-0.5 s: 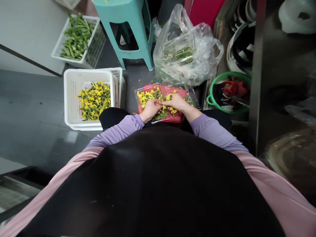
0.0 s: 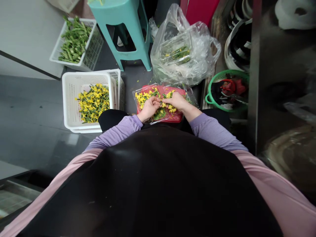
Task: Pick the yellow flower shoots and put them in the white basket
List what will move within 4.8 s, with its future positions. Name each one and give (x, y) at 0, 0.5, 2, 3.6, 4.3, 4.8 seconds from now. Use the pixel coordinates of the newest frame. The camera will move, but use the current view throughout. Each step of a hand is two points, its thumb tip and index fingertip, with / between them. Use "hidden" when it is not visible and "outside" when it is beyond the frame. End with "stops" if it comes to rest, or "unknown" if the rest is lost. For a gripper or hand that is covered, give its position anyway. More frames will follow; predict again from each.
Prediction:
left hand: (159, 105)/(160, 102) (156, 96)/(155, 96) (158, 104)/(157, 106) (158, 102)/(159, 104) (158, 98)/(158, 98) (159, 97)/(159, 98)

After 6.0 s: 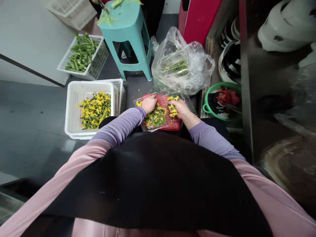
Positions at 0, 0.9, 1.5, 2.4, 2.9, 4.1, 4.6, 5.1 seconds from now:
left hand: (155, 103)/(157, 103) (159, 104)/(158, 105) (159, 105)/(157, 107) (158, 114)/(161, 115) (161, 122)/(160, 121) (157, 114)/(158, 107) (156, 112)/(157, 112) (157, 114)/(157, 117)

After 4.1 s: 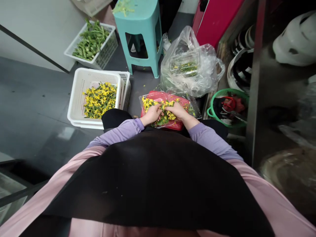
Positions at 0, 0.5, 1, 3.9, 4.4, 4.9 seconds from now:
white basket of yellow flower shoots: (95, 96) (95, 96) (95, 96) (100, 93) (100, 87) (104, 88)
bunch of yellow flower shoots: (170, 110) (170, 109) (170, 111) (116, 103) (125, 95) (126, 98)
left hand: (162, 111)/(164, 105) (161, 109)/(163, 109) (162, 111)/(162, 113) unknown
right hand: (164, 109)/(164, 109) (164, 111)/(167, 111) (165, 114)/(166, 113) (114, 107)/(116, 105) (122, 99)/(122, 97) (124, 102)/(123, 101)

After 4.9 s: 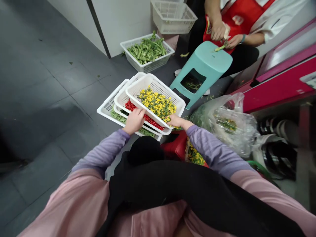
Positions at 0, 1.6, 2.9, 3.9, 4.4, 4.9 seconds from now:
white basket of yellow flower shoots: (156, 100) (161, 112) (184, 118) stops
white basket of red chilies: (141, 115) (155, 136) (173, 140) stops
bunch of yellow flower shoots: hidden hidden (216, 158) (223, 156) stops
left hand: (144, 118)/(147, 115) (166, 141)/(167, 140) (209, 158)/(207, 159) (212, 151)/(211, 148) (214, 153)/(214, 154) (215, 156)/(217, 162)
right hand: (168, 125)/(165, 121) (186, 104)/(189, 99) (215, 156)/(218, 160) (218, 157)/(219, 156) (215, 157)/(219, 160) (214, 159)/(216, 160)

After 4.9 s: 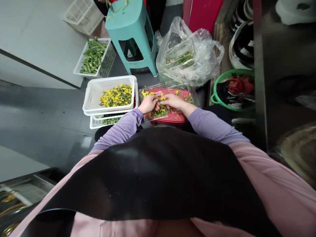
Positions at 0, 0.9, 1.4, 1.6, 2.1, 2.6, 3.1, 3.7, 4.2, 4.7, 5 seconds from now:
bunch of yellow flower shoots: (163, 98) (167, 96) (167, 99) (169, 100) (166, 99) (172, 93) (173, 96) (168, 97) (168, 97) (169, 99) (166, 101)
left hand: (159, 101)/(160, 104) (161, 102)/(161, 103) (159, 102)/(160, 104) (156, 103)/(157, 108) (159, 102)/(160, 103) (155, 103)/(159, 101) (158, 107)/(160, 108) (163, 103)/(161, 103) (161, 103)/(160, 104) (159, 100)/(159, 103) (161, 100)/(164, 98)
right hand: (160, 104)/(160, 103) (163, 98)/(163, 97) (165, 98)/(164, 98) (163, 102)/(164, 100) (160, 105)/(161, 105) (165, 95)/(168, 93) (166, 94)/(168, 92) (161, 98)/(165, 98) (161, 98)/(165, 98) (165, 97)/(166, 97) (159, 103)/(163, 101)

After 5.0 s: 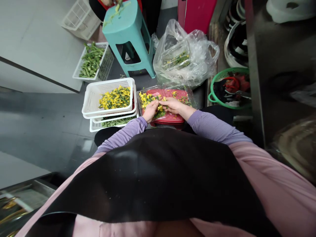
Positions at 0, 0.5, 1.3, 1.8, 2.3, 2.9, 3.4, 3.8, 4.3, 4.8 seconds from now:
bunch of yellow flower shoots: (164, 101) (167, 98) (174, 95) (165, 100) (166, 100) (166, 101) (166, 101) (165, 103) (164, 101) (171, 95)
left hand: (158, 101)/(162, 99) (160, 99)/(159, 101) (156, 104)/(157, 103) (160, 106)/(159, 106) (160, 106)/(159, 106) (162, 103)/(158, 106) (163, 107)/(161, 109) unknown
right hand: (157, 104)/(160, 101) (163, 104)/(167, 101) (165, 93)/(170, 93) (158, 102)/(160, 100) unknown

